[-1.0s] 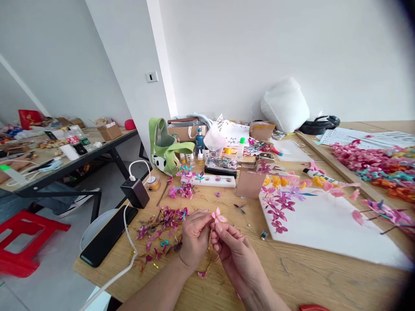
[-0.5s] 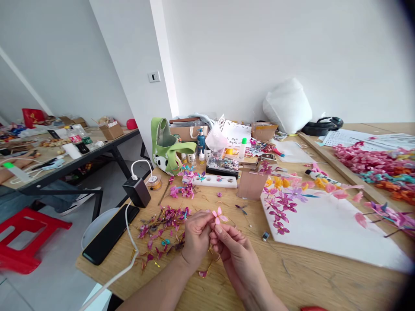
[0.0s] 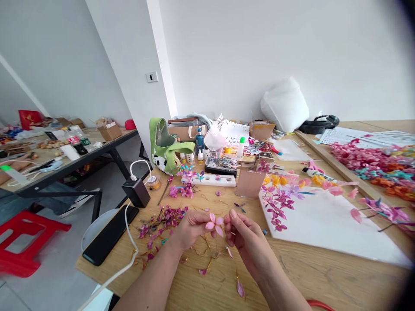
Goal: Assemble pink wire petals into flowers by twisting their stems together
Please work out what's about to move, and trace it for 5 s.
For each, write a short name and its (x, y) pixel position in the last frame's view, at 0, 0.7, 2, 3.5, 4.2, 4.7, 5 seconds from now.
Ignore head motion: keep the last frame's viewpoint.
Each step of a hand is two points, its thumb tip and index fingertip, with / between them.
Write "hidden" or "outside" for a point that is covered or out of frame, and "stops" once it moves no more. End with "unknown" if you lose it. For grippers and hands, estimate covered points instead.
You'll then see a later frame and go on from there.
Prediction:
pink wire-petal flower: (215, 225) (216, 233) (212, 222) (214, 230) (218, 242) (219, 237) (212, 220)
left hand: (214, 225)/(219, 231) (218, 233)/(220, 241) (212, 222)/(213, 228) (214, 230)/(219, 237) (221, 240)/(222, 252) (219, 238)/(223, 245) (213, 221)/(217, 226)
right hand: (231, 212)/(226, 227) (222, 221)/(224, 238) (222, 220)/(219, 240) (220, 222)/(221, 236) (218, 226)/(220, 237) (222, 219)/(221, 234) (221, 219)/(219, 236)

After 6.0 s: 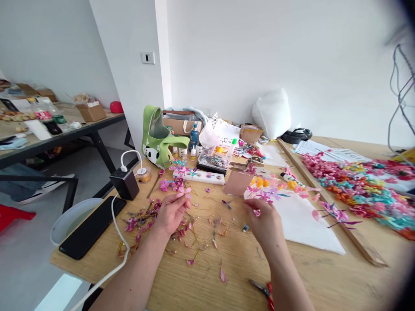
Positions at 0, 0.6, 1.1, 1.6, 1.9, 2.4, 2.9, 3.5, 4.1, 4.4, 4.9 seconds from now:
pink wire-petal flower: (184, 193) (187, 194) (194, 200) (199, 204) (202, 206) (206, 209) (205, 205) (200, 202) (197, 199) (188, 194) (181, 189)
left hand: (187, 198)/(185, 199) (189, 199)/(189, 201) (194, 202)/(196, 205) (198, 206)/(203, 202) (202, 208)/(207, 204) (209, 210)/(212, 209) (206, 207)/(209, 208) (203, 204)/(205, 206) (198, 201)/(199, 205) (192, 198)/(192, 196) (184, 195)/(183, 195)
right hand: (245, 205)/(243, 205) (240, 218)/(238, 223) (237, 217)/(234, 221) (226, 212)/(225, 215) (220, 219)/(219, 223) (215, 221)/(214, 226) (215, 220)/(215, 224) (228, 214)/(228, 218) (233, 212)/(235, 215) (234, 211)/(237, 211) (258, 207)/(262, 206)

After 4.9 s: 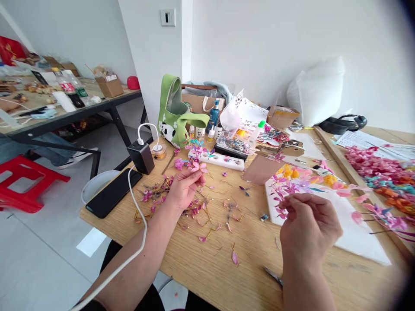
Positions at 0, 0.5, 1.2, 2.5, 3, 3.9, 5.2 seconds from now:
pink wire-petal flower: (199, 168) (204, 172) (194, 166) (211, 178) (217, 185) (216, 183) (196, 166)
left hand: (202, 174)/(200, 174) (207, 178)/(206, 178) (198, 172)/(195, 170) (213, 182)/(214, 188) (217, 189)/(219, 191) (217, 185)/(219, 187) (201, 171)/(200, 168)
right hand: (290, 197)/(297, 198) (310, 197)/(316, 196) (276, 194)/(276, 193) (255, 201)/(252, 199) (254, 200)/(248, 195) (256, 202)/(256, 197) (264, 207)/(259, 212)

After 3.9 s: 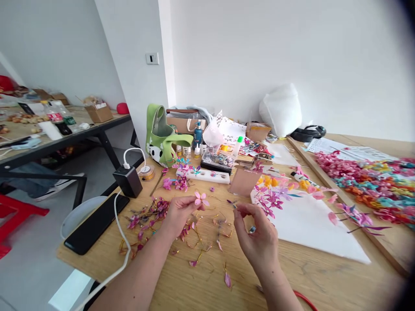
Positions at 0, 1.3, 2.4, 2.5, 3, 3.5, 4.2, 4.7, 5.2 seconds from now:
pink wire-petal flower: (201, 200) (181, 185) (197, 195) (198, 199) (211, 210) (210, 210) (209, 208) (213, 215) (214, 216)
left hand: (201, 202)/(204, 203) (186, 190)/(185, 186) (196, 199)/(198, 201) (198, 201)/(200, 202) (215, 215)/(217, 209) (211, 214)/(214, 208) (211, 210)/(214, 207) (215, 217)/(220, 215) (215, 216)/(219, 220)
right hand: (238, 214)/(237, 209) (250, 219)/(247, 224) unknown

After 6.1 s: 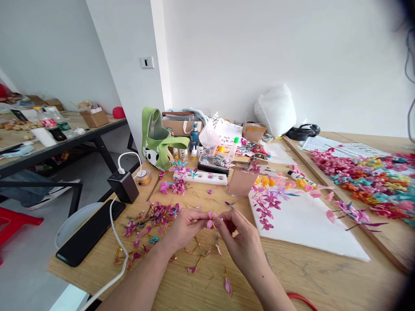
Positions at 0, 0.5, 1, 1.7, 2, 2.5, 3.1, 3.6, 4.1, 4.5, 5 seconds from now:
pink wire-petal flower: (212, 220) (210, 218) (209, 218) (209, 219) (209, 218) (210, 220) (208, 217) (208, 221) (213, 235) (215, 241) (213, 234)
small pearl bead on thin wire: (220, 219) (216, 217) (213, 217) hidden hidden hidden (208, 216) (209, 219) (215, 234) (216, 239) (214, 233)
left hand: (214, 221)/(219, 224) (211, 219)/(216, 220) (211, 219)/(217, 221) (211, 218)/(218, 224) (211, 218)/(218, 223) (213, 219)/(218, 224) (209, 217)/(215, 223) (211, 221)/(214, 229) (216, 235)/(220, 244) (220, 239)/(222, 251) (215, 234)/(217, 246)
right hand: (218, 220)/(218, 225) (218, 221)/(214, 217) (218, 220)/(212, 216) (218, 222)/(212, 223) (222, 220)/(214, 217) (218, 221)/(214, 223) (228, 218)/(221, 212) (225, 218)/(219, 216) (216, 221)/(214, 230) (215, 224)/(216, 237) (219, 217)/(217, 234)

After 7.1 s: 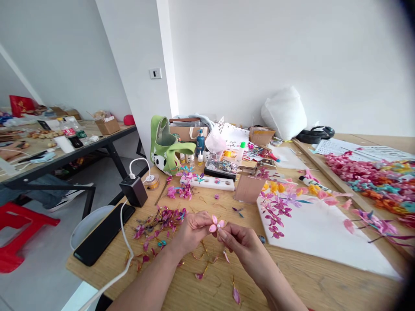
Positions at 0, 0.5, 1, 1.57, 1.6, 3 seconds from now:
pink wire-petal flower: (217, 226) (216, 234) (217, 237) (218, 242) (220, 243) (214, 227)
small pearl bead on thin wire: (217, 225) (217, 233) (219, 237) (220, 242) (220, 243) (215, 228)
left hand: (219, 228)/(223, 237) (218, 234)/(222, 246) (219, 238)/(222, 247) (220, 244)/(223, 253) (220, 245)/(224, 255) (217, 230)/(217, 240)
right hand: (219, 228)/(223, 245) (225, 225)/(225, 241) (226, 227)/(225, 242) (227, 227)/(225, 242) (227, 228)/(223, 240) (219, 237)/(223, 251)

